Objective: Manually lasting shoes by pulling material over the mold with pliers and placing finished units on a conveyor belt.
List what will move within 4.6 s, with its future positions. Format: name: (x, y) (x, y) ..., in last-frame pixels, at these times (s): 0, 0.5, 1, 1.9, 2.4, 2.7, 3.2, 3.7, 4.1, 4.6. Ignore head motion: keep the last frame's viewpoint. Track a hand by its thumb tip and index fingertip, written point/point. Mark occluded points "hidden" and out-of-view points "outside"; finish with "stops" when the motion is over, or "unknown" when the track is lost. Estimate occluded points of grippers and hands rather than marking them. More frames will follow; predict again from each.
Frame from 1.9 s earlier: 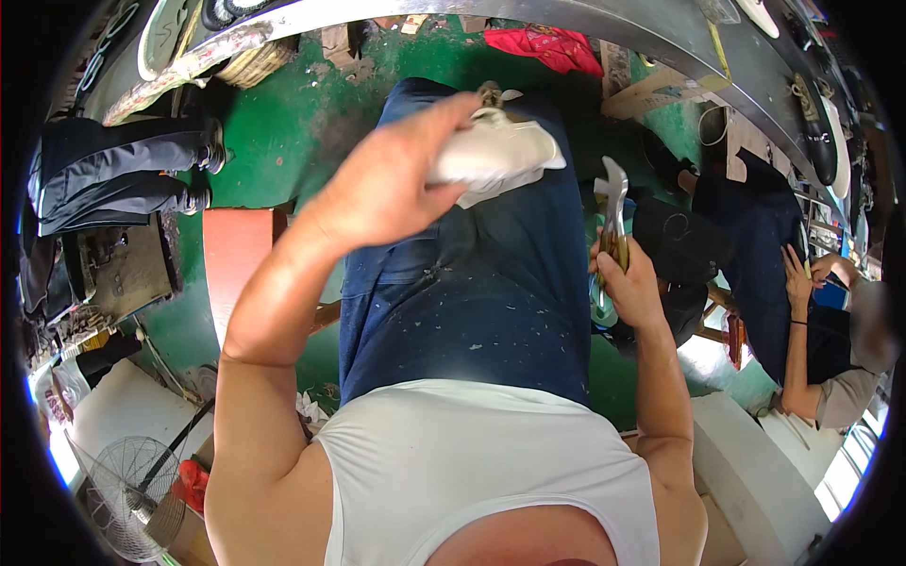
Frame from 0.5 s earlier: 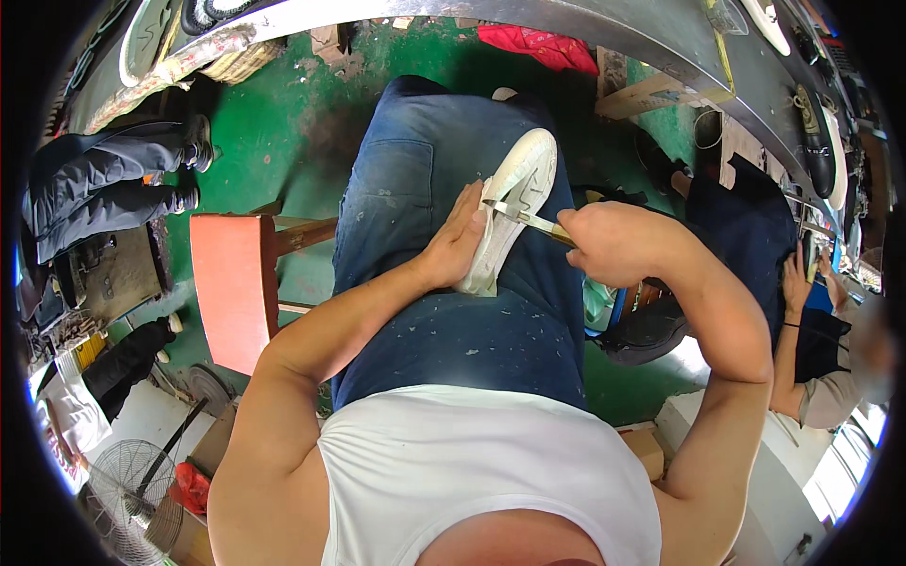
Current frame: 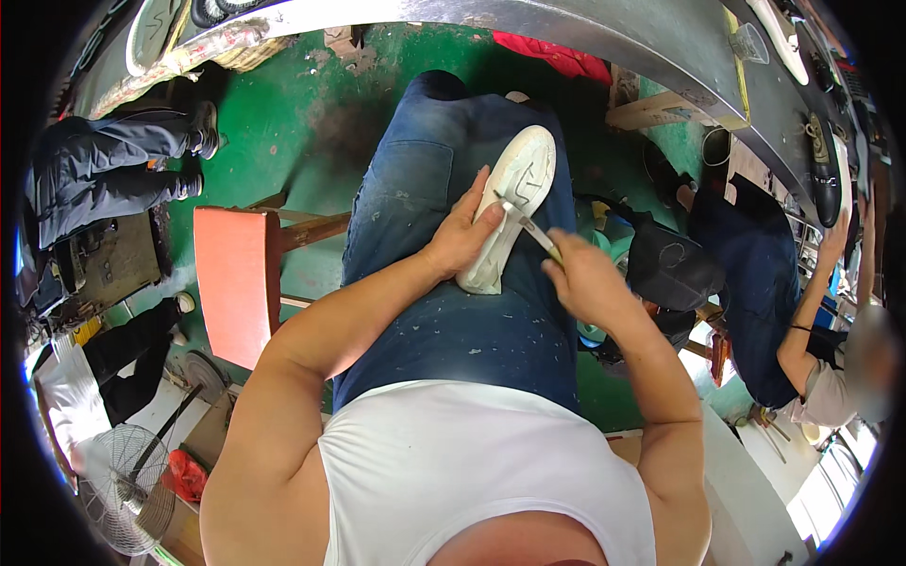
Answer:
metal lasting pliers: (534, 231) (530, 222) (576, 228) (538, 223) (538, 220) (527, 222) (582, 258) (562, 195) (555, 212) (576, 234)
white loafer on a last: (510, 207) (513, 205) (518, 207) (509, 207) (509, 208) (510, 202) (531, 216) (522, 219) (521, 221) (509, 210)
left hand: (502, 208)/(486, 172) (502, 215)/(502, 166) (504, 214)/(522, 177) (496, 211)/(491, 161) (500, 210)/(493, 160) (501, 203)/(486, 154) (541, 199)/(525, 174) (533, 204)/(521, 180) (498, 256)/(491, 197) (482, 240)/(482, 180)
right hand: (547, 259)/(554, 237) (518, 250)/(518, 251) (577, 247)/(563, 253) (554, 249)/(565, 240) (544, 251)/(550, 252) (525, 253)/(530, 255) (578, 278)/(567, 283) (568, 220)/(576, 234) (559, 238)/(572, 245) (571, 250)/(557, 254)

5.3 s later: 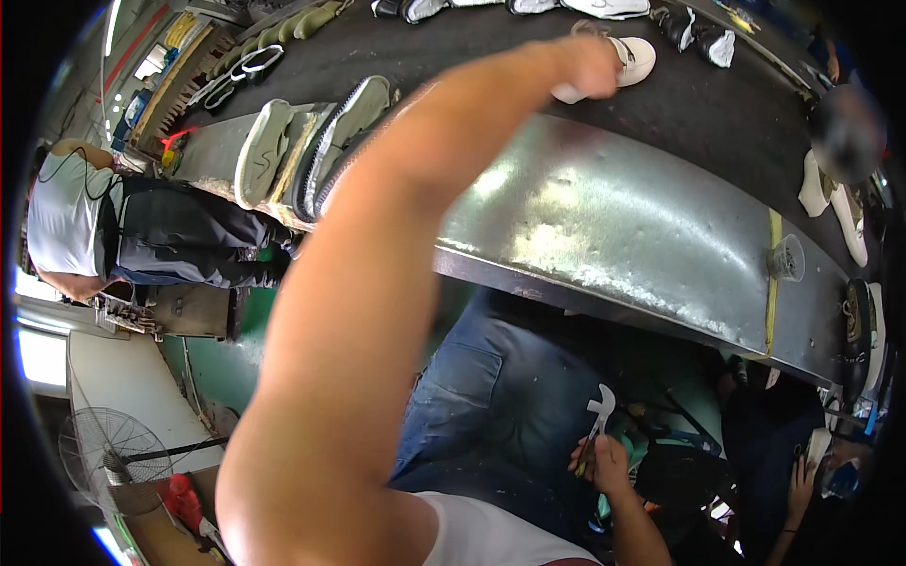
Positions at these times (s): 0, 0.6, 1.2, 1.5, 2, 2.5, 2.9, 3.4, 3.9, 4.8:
metal lasting pliers: (597, 424) (579, 420) (594, 378) (580, 380) (634, 387) (536, 456) (525, 432) (519, 430) (547, 404) (564, 461)
white loafer on a last: (262, 151) (237, 165) (514, 437) (502, 435) (512, 430) (487, 443) (474, 437) (478, 430) (483, 420) (542, 429)
left hand: (608, 86)/(610, 78) (233, 171)/(233, 178) (507, 422)/(501, 407) (509, 404)/(496, 401) (567, 398)/(577, 380) (498, 422)/(515, 381) (473, 404)/(494, 369) (486, 390)/(495, 365) (488, 386)/(496, 346) (524, 470)/(530, 403)
right hand: (601, 435)/(579, 444) (584, 429)/(569, 440) (559, 416)/(584, 397) (568, 422)/(578, 406) (602, 416)/(608, 405) (521, 499)/(521, 473) (516, 463)/(517, 451) (529, 463)/(534, 449) (527, 443)/(536, 442) (577, 485)/(584, 463)

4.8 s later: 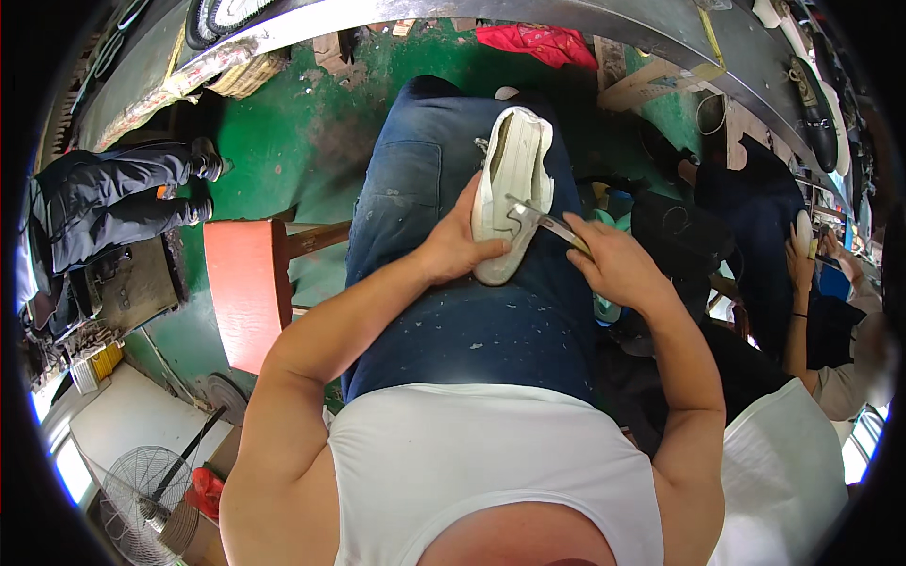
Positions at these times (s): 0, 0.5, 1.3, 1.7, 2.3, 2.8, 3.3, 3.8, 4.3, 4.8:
metal lasting pliers: (549, 224) (507, 230) (518, 226) (535, 181) (541, 157) (524, 200) (584, 212) (548, 212) (537, 189) (536, 194)
left hand: (507, 245)/(488, 169) (489, 260)/(487, 184) (459, 168)/(480, 174) (483, 179)/(482, 154) (497, 218)/(501, 173) (469, 247)/(461, 164) (526, 163)/(514, 137) (500, 191)/(490, 193) (491, 157)/(498, 154) (508, 143)/(504, 141)
right hand: (575, 250)/(573, 222) (536, 250)/(532, 231) (535, 252)/(534, 229) (556, 215)/(557, 187) (550, 180)/(564, 187) (541, 228)/(546, 236) (580, 246)/(573, 243) (559, 247)/(546, 241) (556, 214)/(565, 212) (530, 217)/(529, 228)

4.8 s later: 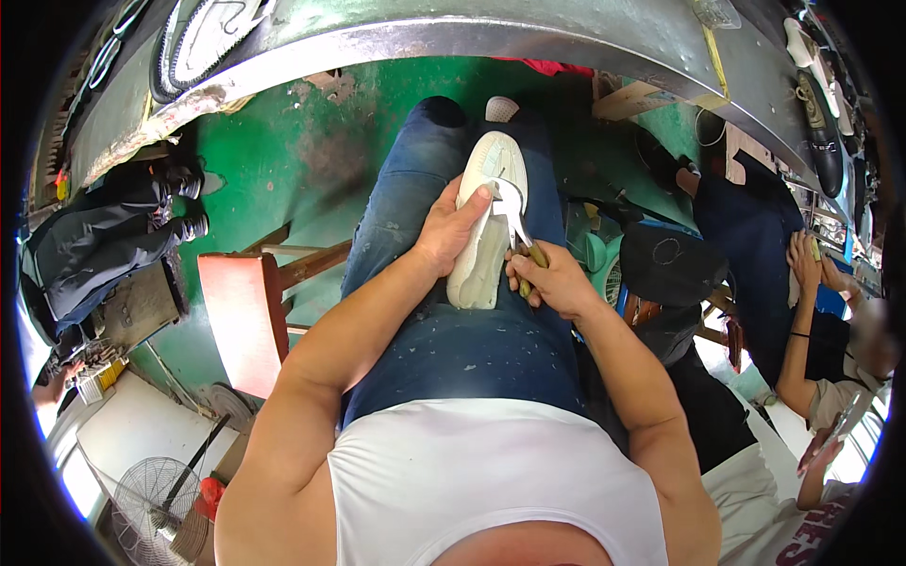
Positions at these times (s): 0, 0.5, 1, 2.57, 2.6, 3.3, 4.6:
metal lasting pliers: (518, 233) (556, 217) (532, 191) (529, 293) (531, 292) (585, 193) (620, 47)
white loafer on a last: (487, 219) (481, 222) (482, 223) (489, 222) (487, 222) (462, 216) outside
left hand: (488, 185)/(487, 176) (497, 191)/(489, 185) (502, 208)/(496, 189) (485, 267)/(448, 202) (486, 268)/(448, 205) (476, 171)/(467, 155) outside
right hand: (512, 259)/(511, 269) (573, 249)/(568, 247) (537, 223)/(552, 235) (560, 327)/(563, 319) (562, 325)/(565, 314) (577, 221)/(588, 212) (649, 74)/(654, 35)

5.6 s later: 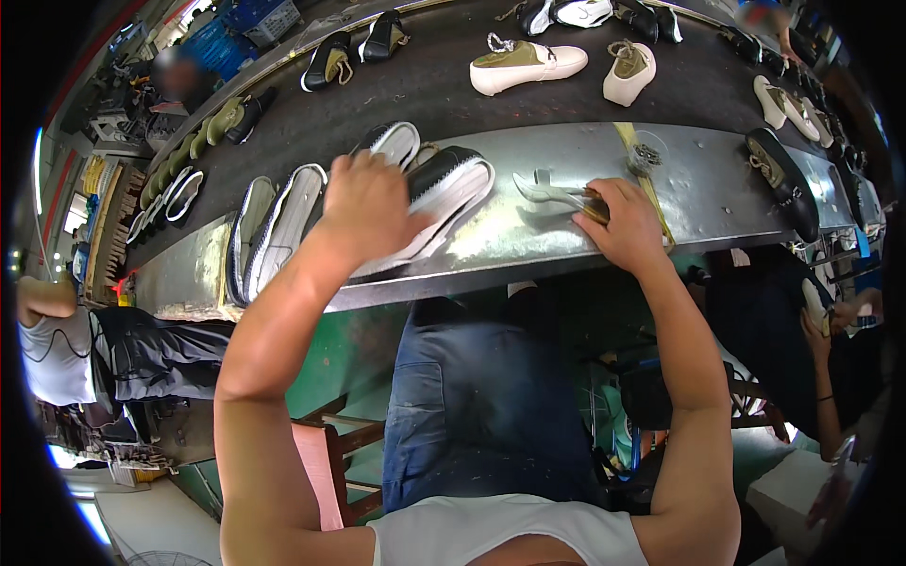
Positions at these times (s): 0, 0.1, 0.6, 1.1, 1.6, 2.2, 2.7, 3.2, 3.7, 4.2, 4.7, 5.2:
metal lasting pliers: (563, 197) (561, 190) (572, 391) (504, 430) (513, 408) (540, 400) (526, 442) (517, 443) (540, 417) (549, 407) (532, 402) (579, 420)
black shoe on a last: (432, 208) (429, 213) (462, 413) (464, 441) (473, 430) (495, 411) (503, 418) (504, 410) (507, 414) (511, 410) (503, 415) (464, 435)
black shoe on a last: (371, 167) (357, 171) (360, 187) stops
left hand: (430, 222)/(394, 177) (464, 203)/(429, 160) (467, 380)/(445, 313) (463, 406)/(461, 365) (474, 392)/(479, 356) (485, 396)/(485, 361) (484, 447)/(483, 393) (473, 405)/(480, 388) (495, 418)/(491, 388) (500, 423)/(510, 391) (494, 431)/(478, 395) (470, 433)/(462, 386)
right hand: (580, 216)/(593, 186) (580, 213)/(593, 185) (559, 422)/(557, 408) (505, 460)/(500, 454) (521, 435)/(529, 423) (535, 418)/(548, 426) (547, 457)/(544, 429) (539, 459)/(540, 443) (553, 436)/(556, 412) (565, 424)/(567, 411) (537, 426)/(551, 418) (565, 445)/(565, 432)

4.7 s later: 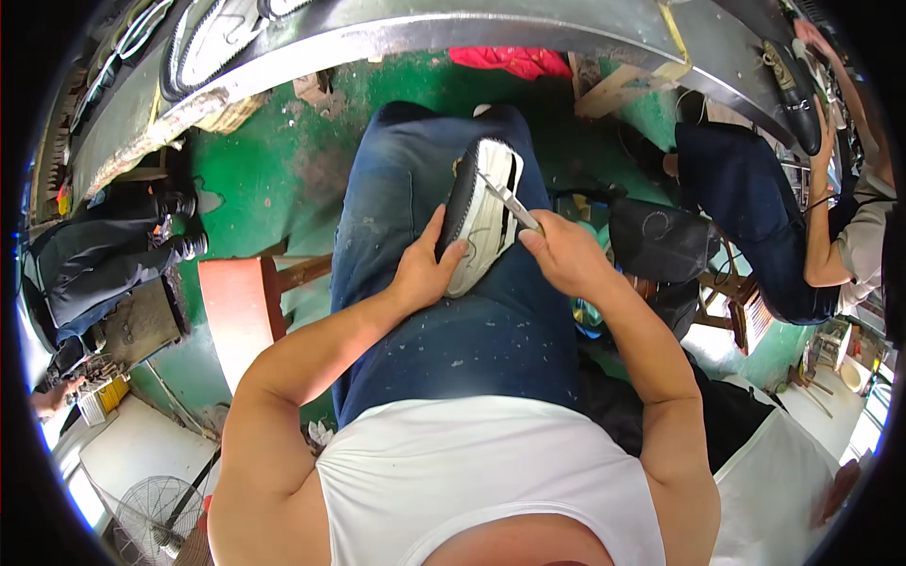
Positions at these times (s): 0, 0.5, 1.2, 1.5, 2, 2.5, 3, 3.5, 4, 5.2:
metal lasting pliers: (514, 207) (563, 243) (516, 240) (505, 238) (512, 213) (533, 202) (496, 226) (545, 230) (534, 220) (517, 230)
black shoe on a last: (480, 215) (455, 188) (489, 221) (480, 221) (482, 216) (485, 216) (487, 217) (471, 213) outside hidden
black shoe on a last: outside outside outside outside outside outside outside outside hidden (424, 230)
left hand: (464, 242)/(446, 198) (451, 209)/(449, 134) (465, 250)/(465, 234) (454, 215)/(459, 197) (474, 221)/(455, 176) (477, 223)/(489, 185) (478, 241)/(451, 189) (447, 246)/(443, 199) outside (417, 181)/(411, 141)
right hand: (520, 236)/(534, 232) (547, 271)/(545, 258) (540, 273)/(545, 252) (521, 273)/(530, 262) (516, 247)/(525, 236) (533, 227)/(535, 244) (512, 245)/(526, 237) (538, 256)/(535, 263) (543, 232)/(530, 248) (516, 271)/(509, 252)

